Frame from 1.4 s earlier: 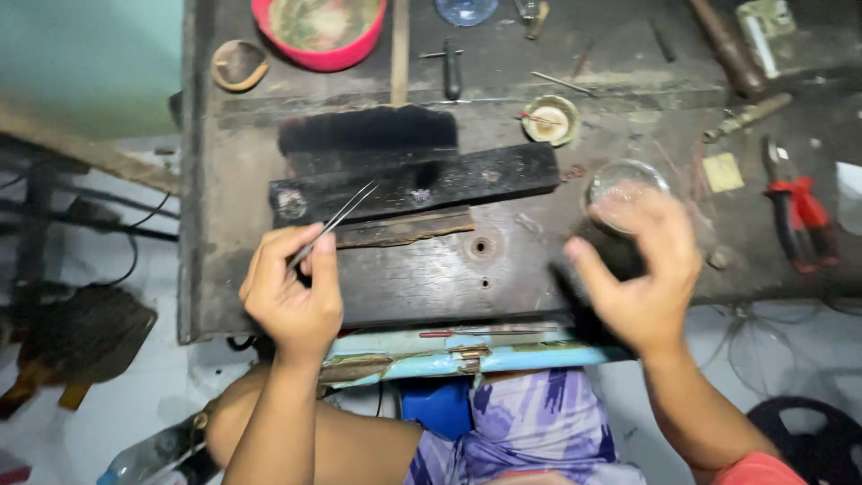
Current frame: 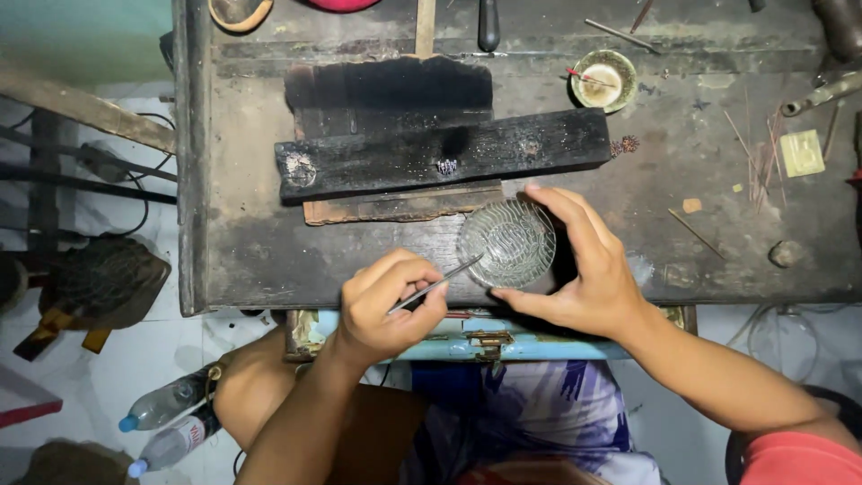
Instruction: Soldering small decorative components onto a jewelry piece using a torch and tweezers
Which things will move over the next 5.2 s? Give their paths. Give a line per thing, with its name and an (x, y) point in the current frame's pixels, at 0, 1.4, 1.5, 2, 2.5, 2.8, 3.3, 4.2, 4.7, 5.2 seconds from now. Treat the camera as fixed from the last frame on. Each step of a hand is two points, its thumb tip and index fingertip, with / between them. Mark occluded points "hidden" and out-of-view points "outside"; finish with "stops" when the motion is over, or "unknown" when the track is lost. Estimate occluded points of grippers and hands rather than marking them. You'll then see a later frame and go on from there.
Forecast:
metal tweezers: (435, 284) (432, 286) (424, 285) (409, 285) (358, 261) (357, 261) (363, 275) (420, 276) stops
clear patterned glass cup: (506, 244) (528, 244) (555, 239) (623, 213) stops
left hand: (445, 279)/(439, 281) (440, 284)/(436, 284) (430, 285)/(425, 285) (414, 285)/(409, 283) (365, 251)/(358, 258) (364, 251)/(357, 256) (378, 262)/(372, 267) (425, 276)/(425, 274) stops
right hand: (498, 287)/(529, 193) (522, 290)/(563, 191) (540, 288)/(593, 185) (599, 263)/(675, 193) (470, 323)/(461, 262) (466, 320)/(455, 268) (468, 321)/(458, 260) (470, 310)/(479, 244) (468, 309)/(490, 252) (470, 306)/(491, 257)

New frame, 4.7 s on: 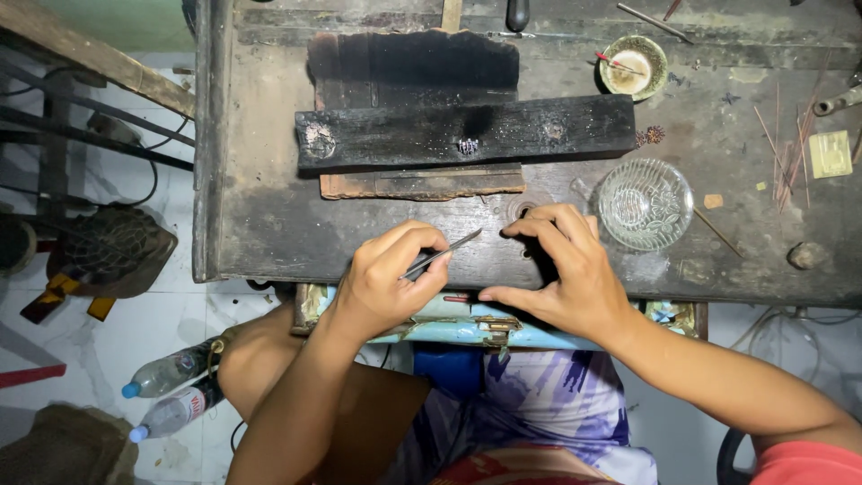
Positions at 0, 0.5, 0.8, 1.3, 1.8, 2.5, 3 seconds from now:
metal tweezers: (440, 255) (437, 250) (436, 248) (438, 250) (438, 250) (400, 165) (411, 159)
left hand: (446, 253)/(446, 250) (442, 248)/(442, 246) (442, 246)/(440, 244) (443, 248)/(441, 246) (443, 249)/(443, 246) (413, 160)/(408, 163) (419, 155)/(413, 151)

